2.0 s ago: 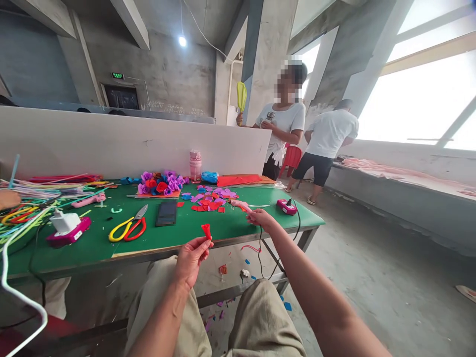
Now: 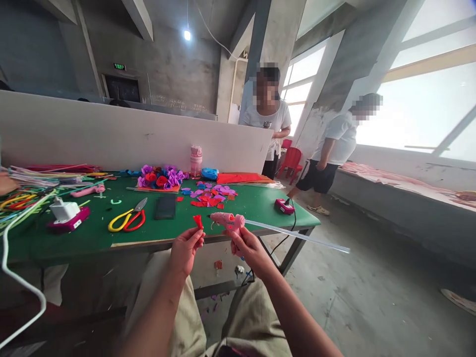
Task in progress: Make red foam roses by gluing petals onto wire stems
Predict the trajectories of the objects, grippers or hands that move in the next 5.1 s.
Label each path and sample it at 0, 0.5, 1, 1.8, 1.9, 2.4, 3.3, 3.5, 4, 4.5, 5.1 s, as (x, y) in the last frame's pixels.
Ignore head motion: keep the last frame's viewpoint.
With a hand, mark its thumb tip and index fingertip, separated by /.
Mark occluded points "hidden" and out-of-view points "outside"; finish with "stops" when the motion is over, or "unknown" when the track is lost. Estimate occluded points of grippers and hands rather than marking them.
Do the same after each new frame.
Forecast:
pink hot glue gun: (230, 222) (226, 231) (223, 233) (223, 233) (223, 232) (224, 232) (232, 227) (245, 213) stops
right hand: (232, 233)/(229, 241) (229, 244)/(226, 250) (227, 245)/(227, 254) (228, 245)/(229, 254) (228, 245)/(230, 254) (228, 244)/(230, 254) (238, 229)/(229, 235) (249, 215)/(243, 220) (249, 209)/(250, 214) (215, 227)/(208, 226) (212, 236)/(205, 230)

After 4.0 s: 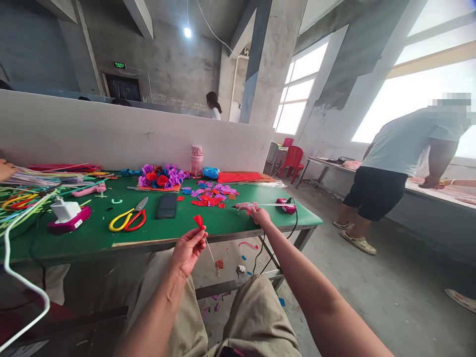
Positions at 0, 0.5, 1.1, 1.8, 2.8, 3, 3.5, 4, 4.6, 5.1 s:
red foam rosebud on wire stem: (199, 222) (202, 221) (203, 223) (199, 220) (209, 227) (216, 229) (210, 220) (211, 222) (206, 220) (227, 209)
left hand: (206, 233)/(205, 227) (208, 232)/(206, 229) (210, 233)/(210, 231) (207, 232)/(205, 231) (215, 235)/(216, 235) (219, 238)/(220, 239) (216, 237)/(215, 236) (216, 234)/(215, 237) (214, 234)/(213, 234) (209, 230)/(206, 237)
right hand: (250, 208)/(251, 213) (217, 226)/(210, 224) (214, 236)/(206, 229) (221, 235)/(215, 230) (211, 241)/(212, 230) (214, 239)/(214, 235) (213, 238)/(219, 224) (211, 230)/(211, 231) (218, 228)/(215, 230) (223, 217)/(223, 223)

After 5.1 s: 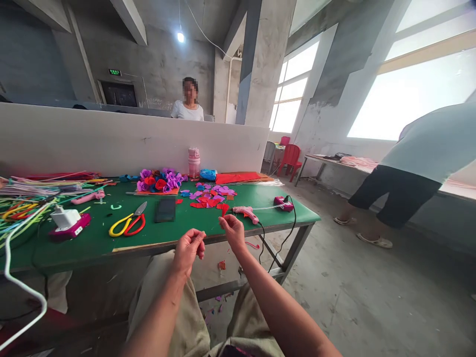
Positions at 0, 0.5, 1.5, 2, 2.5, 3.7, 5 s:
red foam rosebud on wire stem: (225, 210) (216, 208) (210, 184) (201, 191) (201, 191) (200, 192) (192, 193)
left hand: (207, 232)/(205, 239) (193, 258)/(187, 268) (200, 198)/(201, 199) (202, 198)/(199, 198) (202, 198)/(202, 203) (205, 200)/(203, 204) (193, 201)/(191, 205)
right hand: (221, 218)/(221, 224) (213, 214)/(216, 219) (206, 191)/(208, 196) (199, 197)/(201, 201) (200, 200)/(200, 202) (200, 196)/(200, 199) (215, 203)/(211, 204)

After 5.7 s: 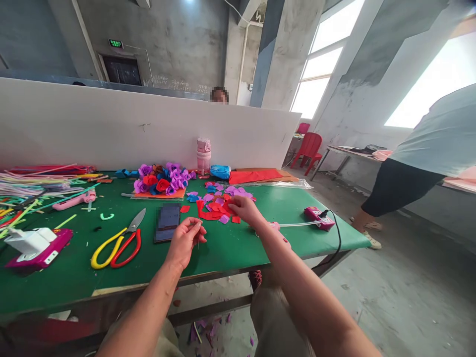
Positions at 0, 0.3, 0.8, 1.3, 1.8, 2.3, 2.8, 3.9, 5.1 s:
red foam rosebud on wire stem: (200, 208) (198, 208) (205, 208) (197, 212) (198, 211) (202, 213) (210, 220) stops
pink hot glue gun: (277, 229) (277, 229) (277, 229) (277, 229) (277, 229) (275, 230) (268, 227) (240, 237) (234, 239)
red foam petal: (229, 207) (217, 229) (219, 226) (216, 234) (215, 237) (216, 241) (217, 246) stops
left hand: (203, 222)/(201, 224) (204, 223)/(202, 224) (205, 222)/(203, 224) (215, 231)/(210, 232) (217, 232)/(211, 231) (217, 234)/(211, 235) (213, 241)/(212, 241) stops
right hand: (229, 207)/(227, 208) (217, 228)/(218, 230) (221, 228)/(219, 223) (221, 231)/(219, 228) (217, 236)/(217, 236) (283, 231)/(290, 238) (275, 232)/(279, 235) (245, 247)/(248, 252) (239, 248)/(240, 252)

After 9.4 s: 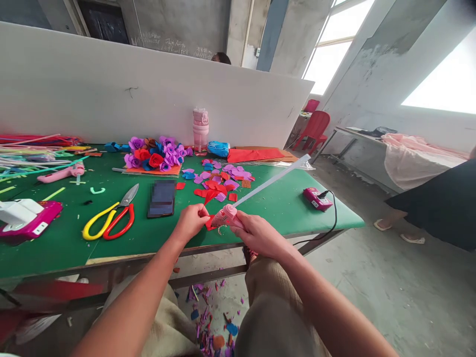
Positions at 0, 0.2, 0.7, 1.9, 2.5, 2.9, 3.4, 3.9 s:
red foam rosebud on wire stem: (208, 196) (209, 197) (209, 196) (210, 197) (204, 192) (180, 181) (190, 184) (199, 178)
pink hot glue gun: (227, 216) (230, 216) (229, 217) (233, 216) (267, 204) stops
red foam petal: (210, 223) (212, 223) (211, 223) (212, 222) (214, 219) (205, 209) (205, 212) (222, 192)
left hand: (208, 219)/(207, 220) (207, 219)/(207, 220) (208, 218)/(208, 220) (207, 218)/(208, 220) (213, 214)/(208, 213) (199, 203)/(195, 203) (205, 205)/(201, 206) (200, 197)/(200, 196)
right hand: (233, 227)/(237, 231) (234, 224)/(236, 228) (235, 226)/(239, 232) (237, 225)/(241, 231) (270, 209)/(263, 214) (266, 198)/(274, 207) (206, 209)/(209, 213) (226, 191)/(224, 197)

